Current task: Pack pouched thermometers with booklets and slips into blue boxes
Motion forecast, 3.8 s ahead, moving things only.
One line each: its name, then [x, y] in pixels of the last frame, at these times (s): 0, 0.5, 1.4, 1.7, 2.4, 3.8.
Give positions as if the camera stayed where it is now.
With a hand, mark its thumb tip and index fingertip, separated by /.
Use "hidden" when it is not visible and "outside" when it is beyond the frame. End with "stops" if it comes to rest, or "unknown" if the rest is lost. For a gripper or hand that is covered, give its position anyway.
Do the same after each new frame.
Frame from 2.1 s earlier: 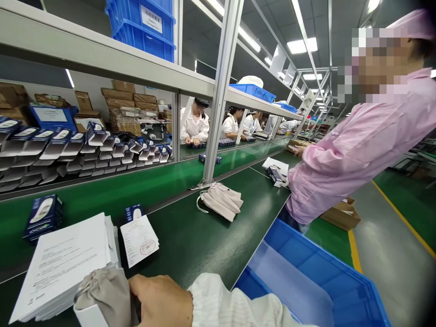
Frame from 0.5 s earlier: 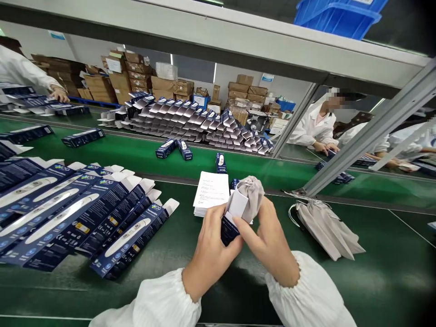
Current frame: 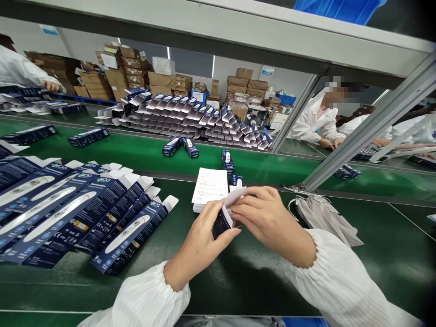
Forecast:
blue thermometer box: [223, 221] [235, 220] [236, 222] [237, 221] [266, 205] hidden
white instruction booklet: [211, 185] [211, 185] [211, 185] [211, 185] [211, 185] [243, 256]
left hand: [236, 226]/[234, 200] [232, 221]/[230, 201] [233, 231]/[238, 226] [232, 231]/[237, 228] [221, 207]/[223, 188] [240, 231]/[244, 230]
right hand: [237, 212]/[233, 217] [241, 212]/[232, 200] [245, 229]/[245, 225] [246, 230]/[244, 226] [287, 192]/[280, 184] [248, 204]/[247, 210]

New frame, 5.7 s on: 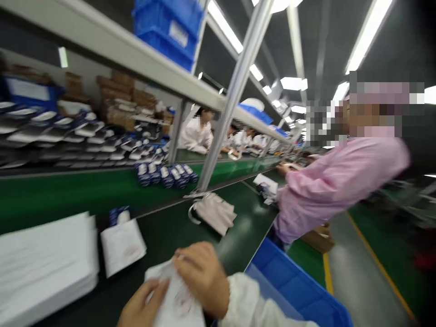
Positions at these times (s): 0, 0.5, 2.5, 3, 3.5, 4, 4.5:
white instruction booklet: [170, 302] outside hidden hidden [182, 275] [160, 284] [155, 289]
white slip with red stamp: [178, 295] [168, 311] hidden hidden [185, 276] [159, 282] hidden
grey drawstring thermometer pouch: hidden hidden [203, 223] [220, 218] [251, 227] [190, 243] [133, 297]
left hand: [179, 271]/[176, 277] [159, 294]/[161, 303] unknown
right hand: [180, 267]/[173, 265] [180, 275]/[176, 280] [204, 232]/[207, 217] [235, 211]/[221, 209] [266, 241]/[251, 229] [180, 261]/[182, 226] [148, 309]/[165, 247]

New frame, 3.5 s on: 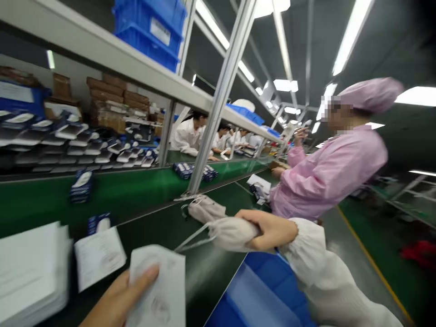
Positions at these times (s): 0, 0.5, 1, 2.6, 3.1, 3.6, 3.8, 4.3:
white instruction booklet: [158, 291] [134, 300] [127, 306] [160, 224] [130, 257] hidden hidden hidden
white slip with red stamp: [160, 292] [136, 294] hidden hidden hidden hidden hidden hidden
grey drawstring thermometer pouch: [235, 233] [168, 255] [97, 322] [179, 201] [148, 241] [137, 264] [132, 274] [120, 299]
blue thermometer box: hidden hidden hidden hidden hidden [119, 323] outside [113, 312]
left hand: [161, 265]/[167, 265] [123, 271]/[134, 256] [109, 307]/[103, 272] unknown
right hand: [250, 247]/[235, 235] [154, 276]/[161, 235] outside/[141, 260] [153, 241]/[172, 215] [132, 281]/[157, 228] [126, 303]/[118, 316] [119, 311]/[90, 326] [137, 279]/[128, 264]

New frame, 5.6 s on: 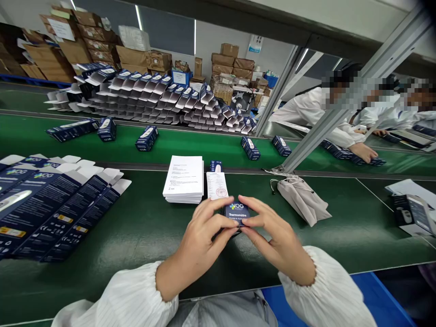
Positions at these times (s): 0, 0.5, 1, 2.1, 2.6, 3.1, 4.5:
blue thermometer box: [237, 214] [262, 168] [242, 148] hidden hidden hidden hidden
white instruction booklet: [185, 175] [185, 175] [185, 175] [182, 175] [190, 179] [195, 207] [243, 238]
white slip with red stamp: [217, 185] [217, 185] [217, 185] [216, 186] [216, 186] hidden [253, 227]
left hand: [230, 229]/[236, 222] [223, 257]/[229, 244] unknown
right hand: [246, 227]/[243, 225] [283, 166]/[283, 163] [238, 169]/[239, 168] [217, 204]/[216, 197] [217, 206]/[215, 197] [219, 191]/[220, 197] [283, 206]/[283, 190]

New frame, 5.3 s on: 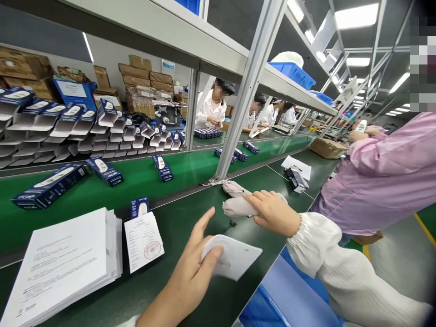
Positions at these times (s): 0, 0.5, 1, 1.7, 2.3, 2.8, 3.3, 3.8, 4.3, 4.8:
white instruction booklet: [232, 256] [219, 263] [180, 256] [171, 243] outside [107, 325] [161, 271] [201, 231] [154, 247] hidden
white slip with red stamp: [233, 258] [220, 259] hidden hidden hidden hidden hidden hidden hidden hidden
grey drawstring thermometer pouch: [249, 205] [242, 214] [189, 226] [154, 252] [60, 315] [122, 258] [170, 214] [209, 178] [168, 220] [139, 270]
blue thermometer box: hidden hidden hidden hidden hidden hidden hidden [148, 275] [149, 281] [129, 292]
left hand: [221, 245]/[227, 231] [213, 236]/[222, 234] [179, 227]/[185, 218] [162, 247]/[155, 220] unknown
right hand: [259, 214]/[246, 203] [241, 228]/[231, 212] [192, 239]/[202, 208] [169, 266]/[176, 223] outside unknown

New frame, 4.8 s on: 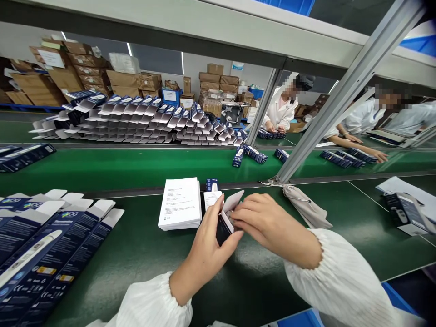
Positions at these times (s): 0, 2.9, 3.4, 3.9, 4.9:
right hand: [241, 219]/[235, 221] [265, 197]/[261, 196] [263, 200]/[260, 195] [249, 199]/[245, 196] [218, 215]/[217, 219]

